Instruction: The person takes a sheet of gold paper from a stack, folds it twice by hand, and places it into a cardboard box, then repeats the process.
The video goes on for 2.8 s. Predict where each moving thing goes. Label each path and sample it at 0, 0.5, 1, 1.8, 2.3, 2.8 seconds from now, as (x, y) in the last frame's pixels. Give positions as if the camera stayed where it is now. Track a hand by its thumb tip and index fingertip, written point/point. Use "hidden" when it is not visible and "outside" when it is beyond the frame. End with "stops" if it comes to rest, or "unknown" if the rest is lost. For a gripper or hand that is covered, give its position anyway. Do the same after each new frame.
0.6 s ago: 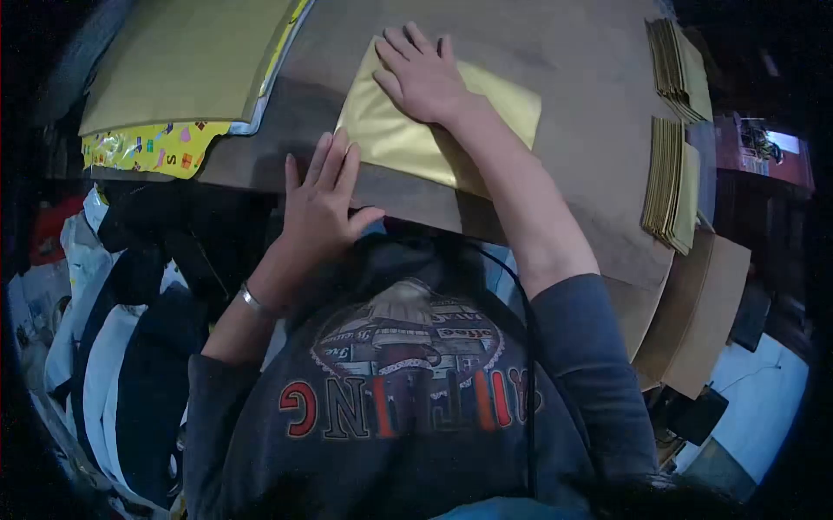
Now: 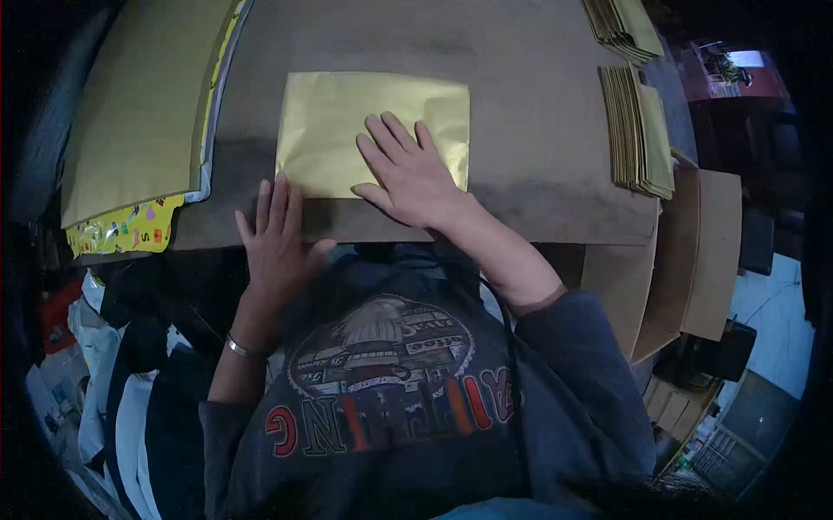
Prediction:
folded gold paper sheet: (374, 135) (370, 140) (609, 47) (660, 134) (656, 130) (623, 131)
left hand: (328, 242)/(294, 186) (323, 241)/(296, 185) (311, 232)/(283, 188) (312, 228)/(293, 188) (169, 181)/(153, 171) (182, 183)/(156, 165)
right hand: (361, 188)/(365, 136) (440, 205)/(427, 177) (672, 87)/(671, 72) (645, 154)/(648, 158) (630, 122)/(640, 121) (293, 108)/(274, 83)

